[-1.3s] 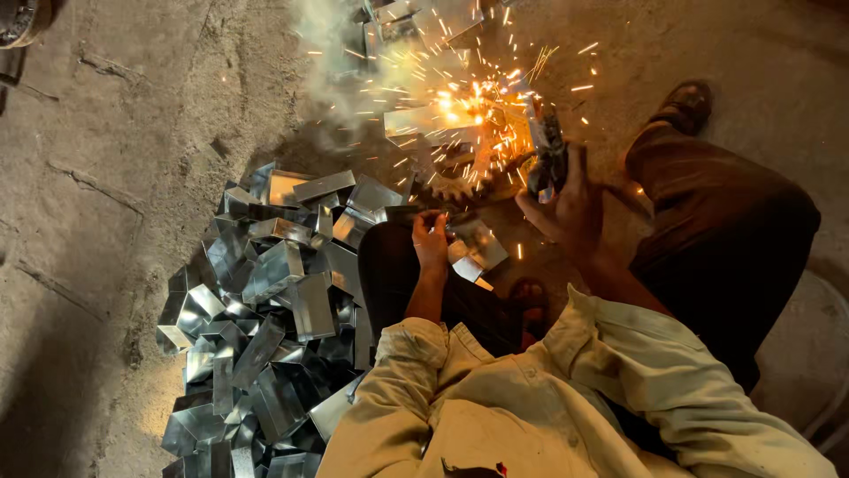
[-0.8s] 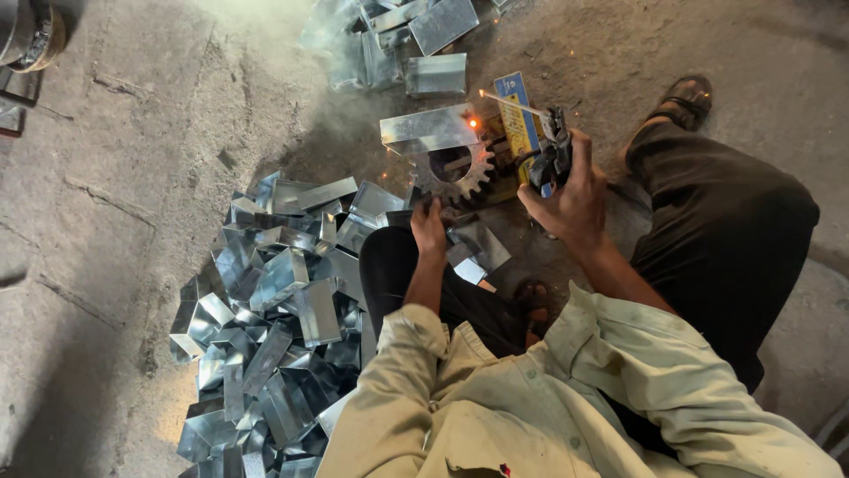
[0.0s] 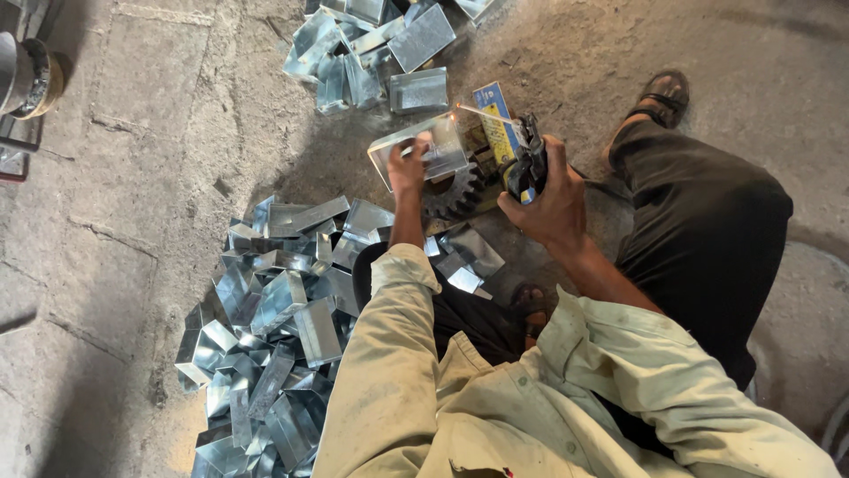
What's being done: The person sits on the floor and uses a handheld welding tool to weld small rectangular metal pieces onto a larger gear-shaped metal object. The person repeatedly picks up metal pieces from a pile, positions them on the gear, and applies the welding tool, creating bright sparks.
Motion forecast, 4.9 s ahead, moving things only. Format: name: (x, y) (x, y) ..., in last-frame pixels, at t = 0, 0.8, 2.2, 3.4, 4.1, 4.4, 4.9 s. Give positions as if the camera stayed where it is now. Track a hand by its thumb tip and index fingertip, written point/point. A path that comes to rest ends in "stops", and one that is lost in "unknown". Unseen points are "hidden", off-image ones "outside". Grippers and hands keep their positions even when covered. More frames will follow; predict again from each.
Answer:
black welding electrode holder: (528, 162) (522, 164) (514, 168) (519, 166) (524, 164) (520, 167) (509, 172)
left hand: (421, 141)/(415, 143) (428, 128)/(431, 120) (489, 271)/(489, 262) (484, 257)/(485, 246) (434, 155)/(412, 136) (405, 146)/(397, 145) (408, 145)/(407, 149)
right hand: (503, 190)/(539, 138) (499, 192)/(536, 141) (495, 198)/(524, 151) (492, 197)/(526, 160) (502, 190)/(538, 142) (499, 194)/(530, 144) (493, 202)/(521, 151)

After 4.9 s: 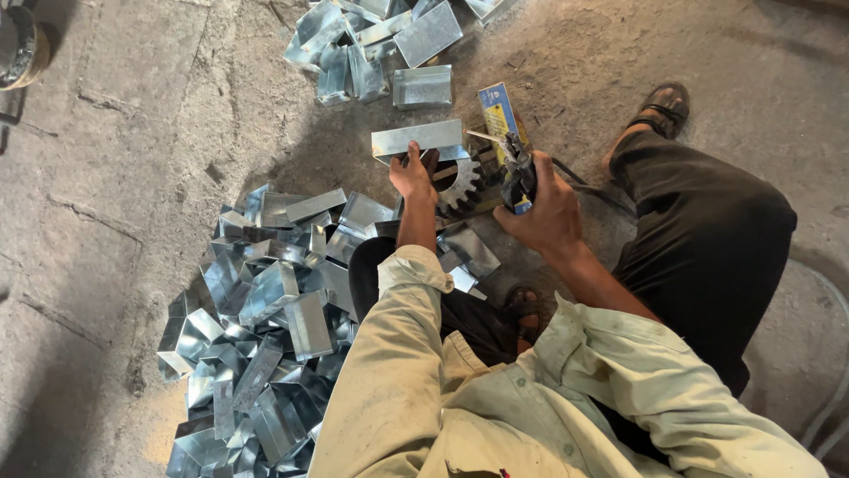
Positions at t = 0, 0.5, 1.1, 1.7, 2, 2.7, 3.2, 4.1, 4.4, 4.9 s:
black welding electrode holder: (517, 175) (527, 173) (525, 171) (520, 174) (519, 175) (547, 196) (511, 191) (526, 178) (528, 178) (537, 172)
left hand: (412, 142)/(410, 146) (448, 221)/(448, 218) (455, 236)/(455, 233) (458, 235)/(460, 233) (458, 236)/(460, 234) (457, 235)/(460, 235) (460, 235)/(460, 234) stops
right hand: (499, 204)/(530, 154) (503, 199)/(538, 153) (502, 200)/(536, 153) (499, 205)/(529, 161) (497, 205)/(529, 157) (532, 181)/(551, 171) (497, 223)/(521, 172) (503, 204)/(535, 162) (506, 207)/(523, 155) (512, 198)/(545, 158)

